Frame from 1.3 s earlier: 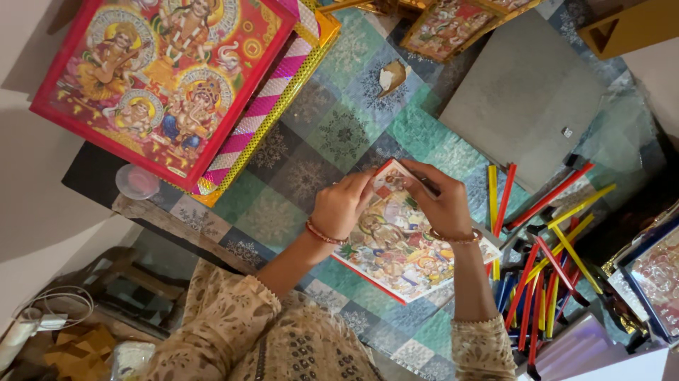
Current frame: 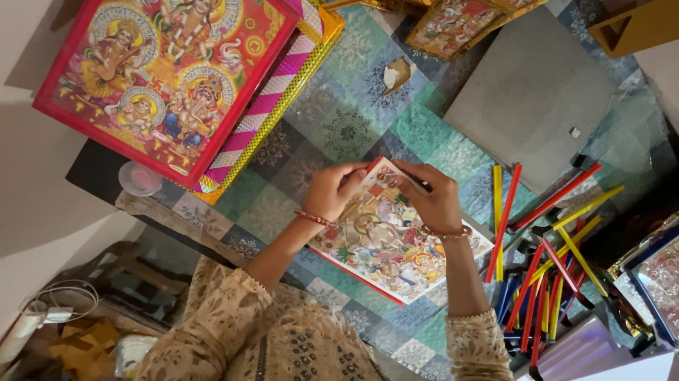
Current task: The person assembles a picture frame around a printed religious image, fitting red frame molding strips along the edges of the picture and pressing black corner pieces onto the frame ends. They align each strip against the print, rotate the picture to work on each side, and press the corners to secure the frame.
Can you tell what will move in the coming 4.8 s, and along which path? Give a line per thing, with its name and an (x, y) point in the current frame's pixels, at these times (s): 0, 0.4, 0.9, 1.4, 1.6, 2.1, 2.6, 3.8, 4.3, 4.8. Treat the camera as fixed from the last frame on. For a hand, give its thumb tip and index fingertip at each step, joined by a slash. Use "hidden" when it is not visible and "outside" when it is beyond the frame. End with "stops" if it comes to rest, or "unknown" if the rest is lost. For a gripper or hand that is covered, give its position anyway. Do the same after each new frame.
short red frame strip with black end: (346, 198) (343, 200) (342, 201) (341, 205) (342, 207) (341, 205) (332, 200) (334, 191) (332, 197) (332, 197)
black corner piece: hidden hidden hidden (463, 263) (463, 263) (463, 263) (463, 263) (463, 263) (463, 263) (490, 236)
left hand: (362, 174)/(366, 165) (362, 174)/(365, 167) (366, 178)/(367, 168) (369, 186)/(368, 174) (368, 185)/(366, 176) (367, 183)/(364, 173) (356, 177)/(353, 167) (362, 169)/(359, 162) (357, 174)/(354, 166) (357, 178)/(355, 168)
right hand: (397, 180)/(398, 163) (397, 178)/(396, 160) (393, 175)/(394, 159) (382, 171)/(386, 160) (381, 173)/(384, 162) (425, 179)/(442, 163) (467, 235)/(482, 232) (451, 275)/(464, 267) (456, 272)/(473, 265) (485, 237)/(497, 227)

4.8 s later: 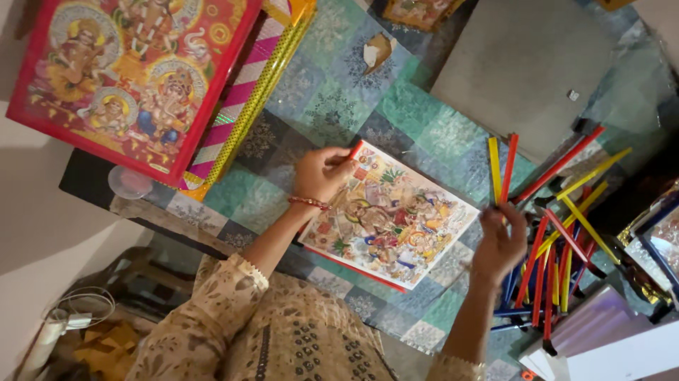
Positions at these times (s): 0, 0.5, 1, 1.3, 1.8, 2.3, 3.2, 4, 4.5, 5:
religious print with white border: (386, 215) (390, 217) (390, 223) (379, 229) (363, 236) (367, 241) (359, 242) (369, 240) (379, 240) (344, 201)
short red frame strip with black end: (331, 186) (345, 183) (339, 192) (330, 195) (332, 189) (337, 190) (335, 188) (347, 185) (375, 179) (367, 134)
long red frame strip: (355, 270) (355, 267) (352, 271) (338, 274) (309, 263) (309, 264) (307, 261) (310, 254) (323, 249) (282, 202)
black corner piece: (492, 212) (376, 135) (363, 145) (363, 146) (388, 163) (398, 167) (401, 172) (414, 176) (435, 180) (427, 165)
left hand: (354, 164)/(352, 155) (368, 165)/(365, 156) (368, 169)/(367, 162) (364, 169)/(362, 161) (375, 175)/(381, 160) (384, 178)/(388, 168) (379, 178)/(388, 168) (385, 182)/(396, 169) (341, 193)/(345, 176) (332, 130)/(330, 118)
right hand: (490, 214)/(502, 203) (386, 137)/(379, 126) (379, 147)/(371, 139) (379, 149)/(373, 142) (396, 162)/(393, 154) (405, 172)/(402, 161) (406, 192)/(410, 183) (403, 193)/(409, 162) (427, 191)/(432, 169) (417, 172)/(429, 153)

